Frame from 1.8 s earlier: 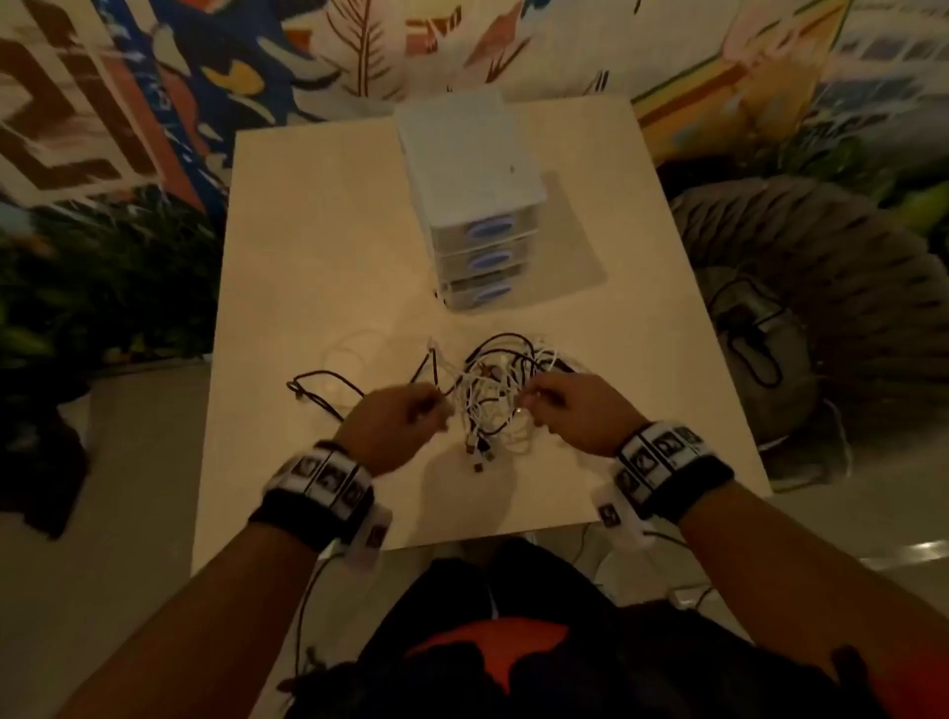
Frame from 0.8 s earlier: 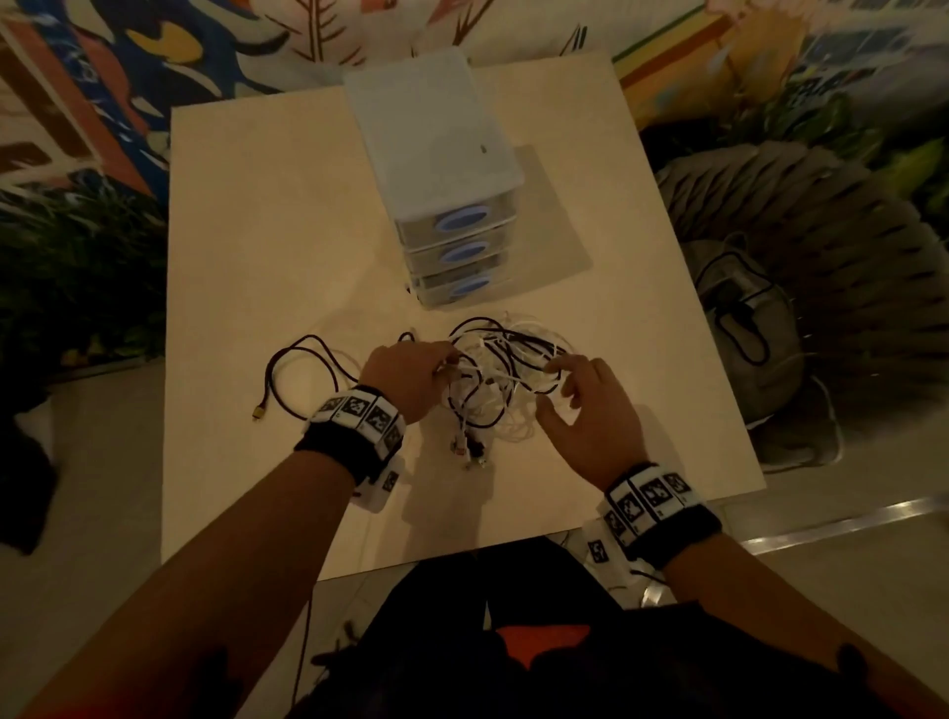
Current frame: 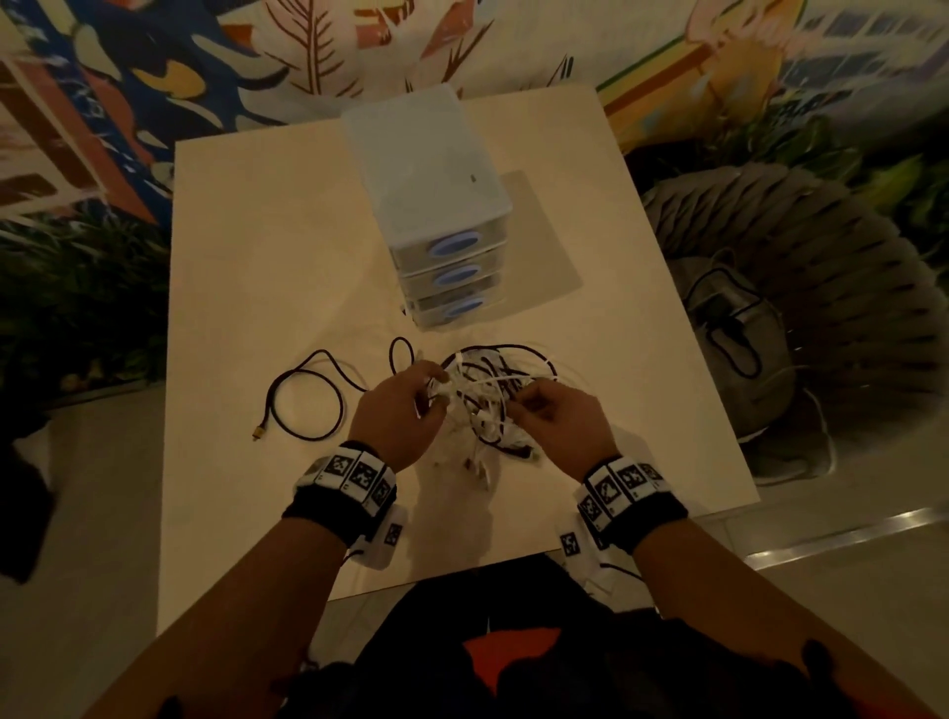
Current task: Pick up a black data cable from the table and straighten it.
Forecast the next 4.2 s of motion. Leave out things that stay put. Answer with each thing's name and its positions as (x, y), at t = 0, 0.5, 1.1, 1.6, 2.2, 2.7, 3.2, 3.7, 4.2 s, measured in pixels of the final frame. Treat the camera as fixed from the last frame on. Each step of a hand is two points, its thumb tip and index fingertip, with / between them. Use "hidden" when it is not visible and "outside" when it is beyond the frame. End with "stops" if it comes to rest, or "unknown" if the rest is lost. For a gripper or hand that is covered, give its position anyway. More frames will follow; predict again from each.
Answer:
long black cable with gold plugs: (442, 366) (454, 358) (465, 363) (445, 356) (443, 352) (442, 347) (446, 342) (445, 334) (435, 344)
tangle of white cables: (479, 400) (496, 417) (503, 418) (491, 417) (490, 419) (491, 402) (484, 403) (491, 387) (491, 383)
short black cable: (492, 412) (507, 420) (511, 418) (495, 417) (498, 416) (488, 391) (488, 393) (493, 383) (491, 383)
left hand: (446, 395)/(445, 382) (494, 383)/(491, 374) (494, 382)/(496, 358) (471, 383)/(484, 363) (481, 383)/(479, 376) (467, 358)/(458, 356) (458, 345)/(451, 345) (434, 342)/(449, 350) (402, 345)/(423, 355)
right hand: (510, 403)/(517, 406) (532, 388)/(524, 386) (542, 376)/(527, 378) (512, 363)/(496, 371) (504, 368)/(488, 373) (551, 329)/(576, 349) (498, 346)/(499, 345) (537, 320)/(538, 332) (542, 335)/(539, 336)

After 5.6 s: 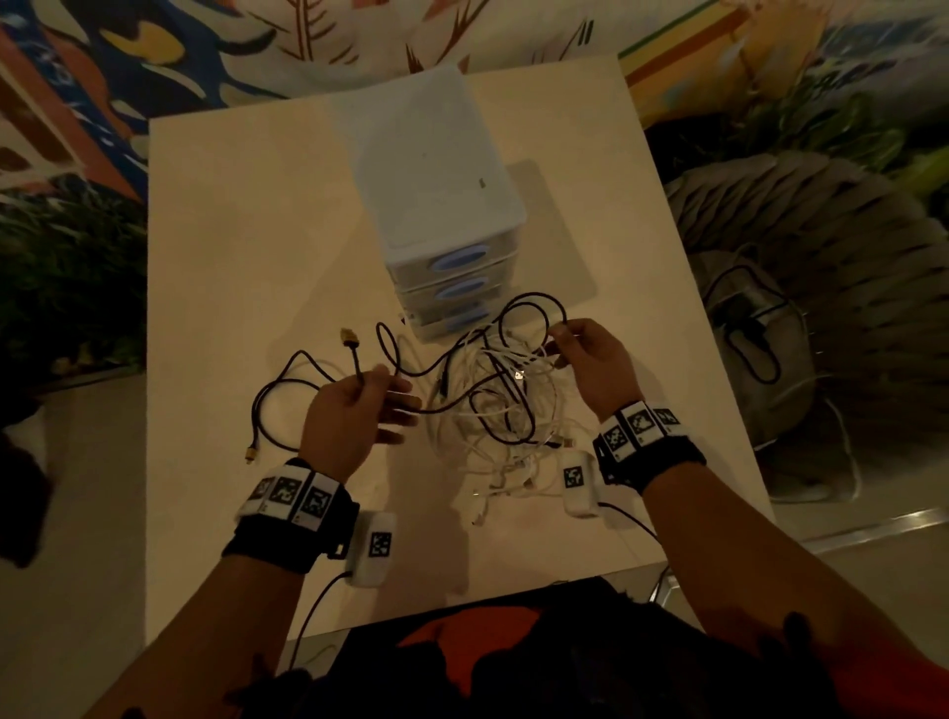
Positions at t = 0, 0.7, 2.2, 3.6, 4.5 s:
long black cable with gold plugs: (437, 363) (448, 359) (467, 341) (494, 363) (469, 379)
tangle of white cables: (501, 403) (516, 415) (497, 449) (519, 450) (512, 441)
short black cable: (501, 408) (506, 411) (488, 443) (508, 449) (495, 443)
left hand: (381, 364)/(406, 391) (512, 397)/(483, 404) (478, 346)/(491, 343) (527, 410)/(525, 409) (445, 280)/(476, 301)
right hand: (558, 327)/(552, 338) (551, 331)/(552, 330) (487, 405)/(479, 384) (575, 365)/(559, 376) (541, 385)/(521, 415)

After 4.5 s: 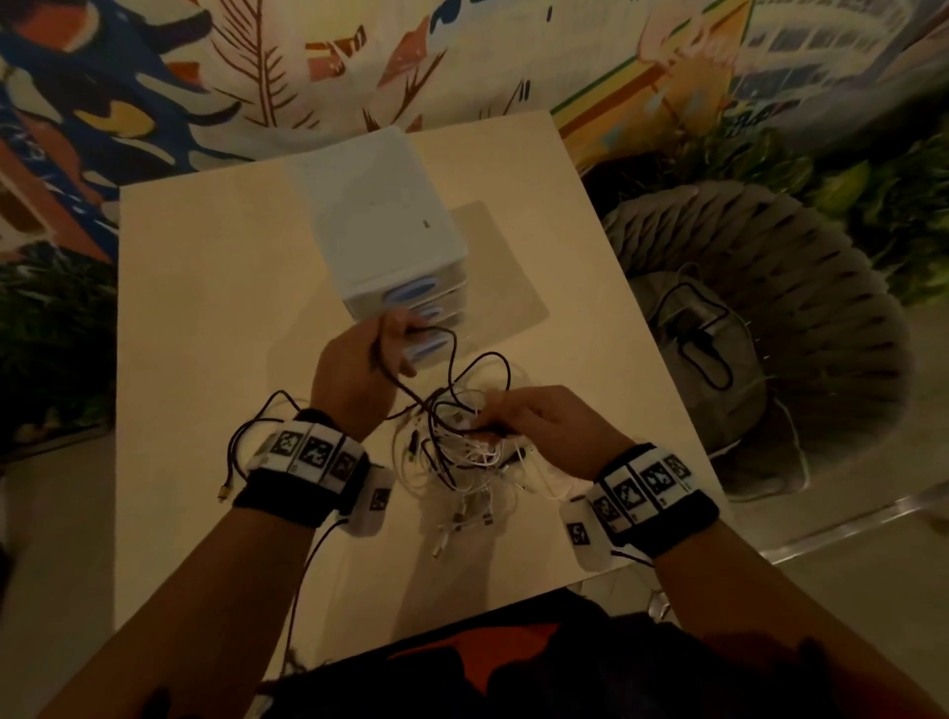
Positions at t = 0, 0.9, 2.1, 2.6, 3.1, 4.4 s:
long black cable with gold plugs: (423, 397) (418, 377) (444, 389) (449, 385) (435, 383) (420, 388)
short black cable: (448, 452) (445, 411) stops
left hand: (393, 309)/(425, 326) (409, 478)/(440, 461) (497, 380)/(490, 386) (472, 392)/(471, 380) (449, 392)/(458, 375) (444, 410)/(439, 413)
right hand: (488, 396)/(474, 427) (506, 316)/(494, 330) (512, 331)/(529, 287) (489, 334)/(535, 355) (484, 365)/(510, 382) (502, 310)/(537, 324)

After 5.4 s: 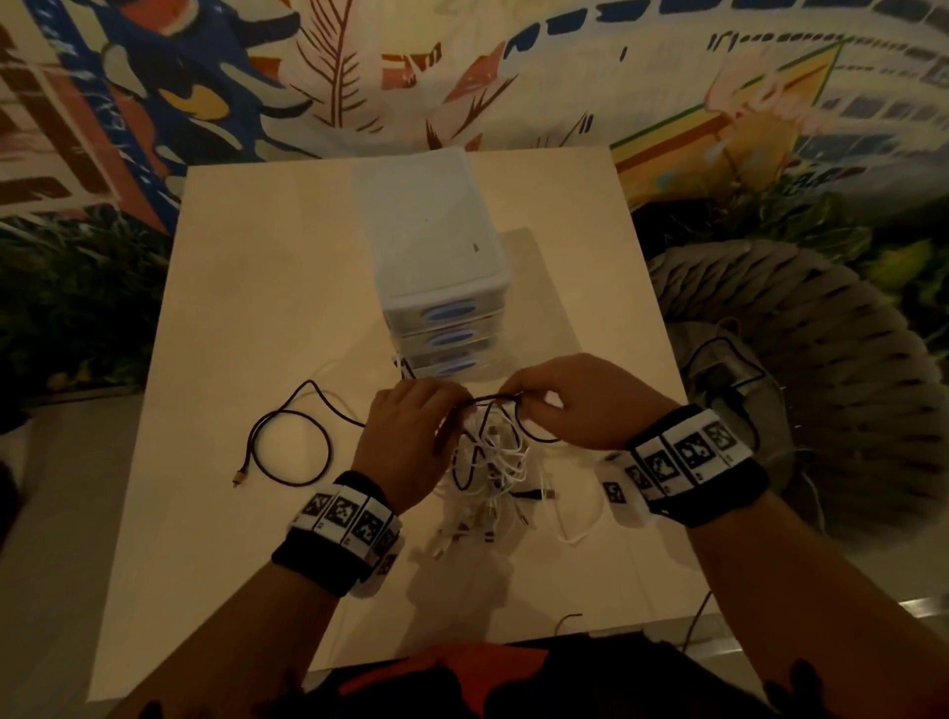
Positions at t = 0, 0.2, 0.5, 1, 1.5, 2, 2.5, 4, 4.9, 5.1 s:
long black cable with gold plugs: (430, 388) (419, 383) (439, 403) (473, 403) (460, 372) (436, 352) (418, 341) (379, 283) (353, 246) (370, 244)
left hand: (466, 411)/(467, 402) (476, 410)/(476, 399) (413, 379)/(422, 351) (465, 391)/(466, 370) (454, 369)/(458, 368) (426, 353)/(435, 349) (398, 337)/(414, 334) (357, 267)/(375, 256) (315, 298)/(312, 283) (385, 305)/(337, 189)
right hand: (521, 394)/(499, 396) (475, 388)/(489, 408) (607, 287)/(588, 303) (669, 277)/(636, 287) (603, 341)/(588, 346) (569, 391)/(567, 367) (492, 352)/(501, 353) (414, 327)/(434, 321) (564, 280)/(583, 270) (511, 277)/(526, 274)

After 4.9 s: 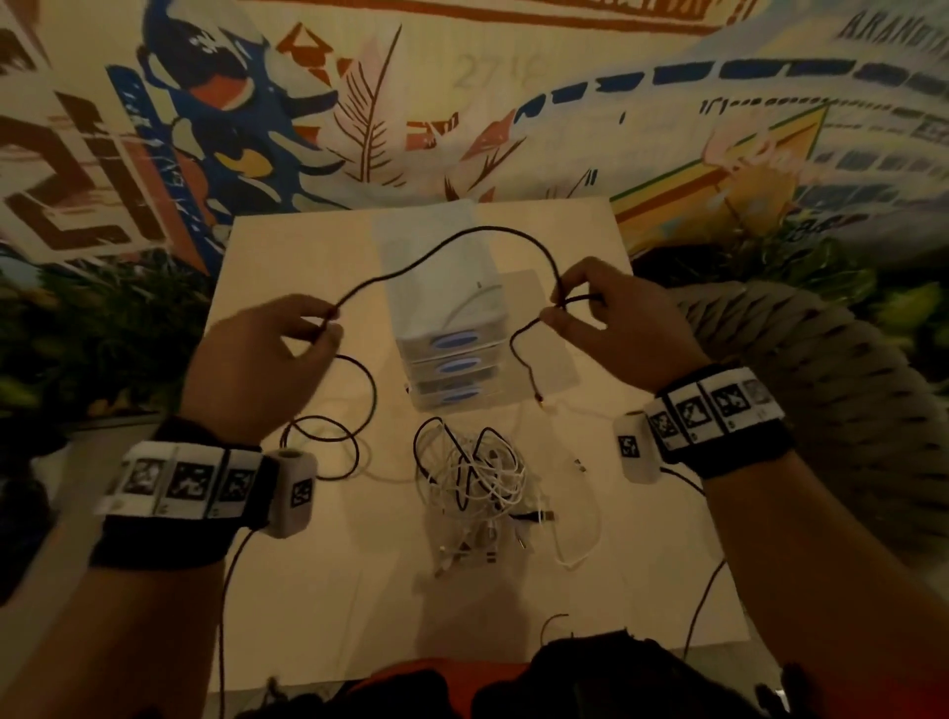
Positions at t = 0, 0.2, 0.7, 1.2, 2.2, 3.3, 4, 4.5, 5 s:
long black cable with gold plugs: (371, 280) (384, 278) (438, 304) (353, 247) (269, 299) (261, 707) (361, 596) (318, 550) (379, 507)
left hand: (337, 322)/(336, 311) (395, 329)/(359, 235) (441, 307)/(448, 299) (326, 255)/(345, 252) (111, 220)/(168, 232) (176, 480)/(297, 454) outside/(75, 363) (87, 401)/(77, 481) (132, 471)/(150, 442)
right hand: (549, 309)/(566, 301) (500, 305)/(513, 303) (476, 317)/(485, 292) (503, 324)/(484, 319) (540, 300)/(553, 332) (369, 426)/(324, 467) (471, 571)/(458, 598) (345, 513)/(372, 546) (381, 566)/(376, 642)

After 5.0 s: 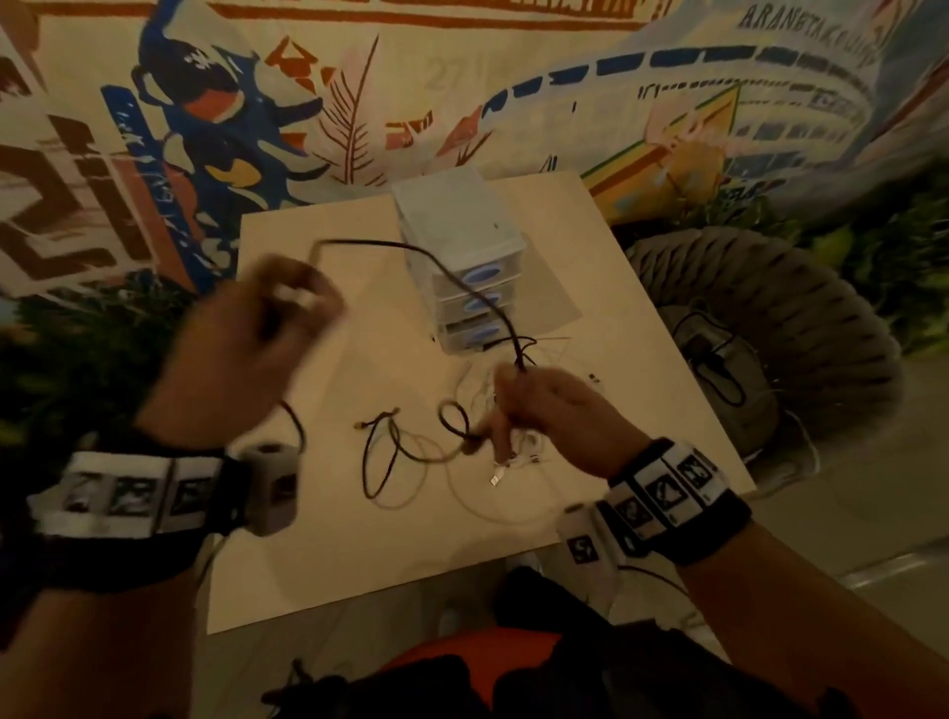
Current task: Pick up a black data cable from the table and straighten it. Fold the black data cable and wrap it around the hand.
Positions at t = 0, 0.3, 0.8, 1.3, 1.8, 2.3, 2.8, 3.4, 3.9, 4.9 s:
long black cable with gold plugs: (497, 319) (473, 362) (472, 456) (503, 461) (532, 475) (494, 415) (495, 407) (489, 406) (487, 413) (497, 455)
tangle of white cables: (512, 422) (512, 422) (512, 422) (512, 422) (512, 422) (512, 422) (512, 422) (512, 422) (512, 422) (516, 402)
short black cable: (512, 353) (512, 353) (512, 353) (512, 353) (512, 353) (512, 353) (512, 353) (512, 386) (519, 361) (508, 363)
left hand: (320, 300)/(310, 299) (452, 367)/(422, 427) (433, 429)/(369, 429) (354, 297)/(301, 357) (436, 292)/(440, 360) (262, 201)/(282, 249) (406, 245)/(441, 292) (443, 296)/(465, 335) (465, 295)/(481, 335) (490, 325)/(494, 363)
right hand: (504, 362)/(499, 437) (513, 293)/(464, 322) (508, 453)/(529, 485) (642, 582)/(654, 614) (591, 472)/(584, 456) (582, 474)/(610, 503) (608, 438)/(620, 453) (519, 345)/(547, 332) (530, 303)/(534, 306) (555, 369)/(551, 368)

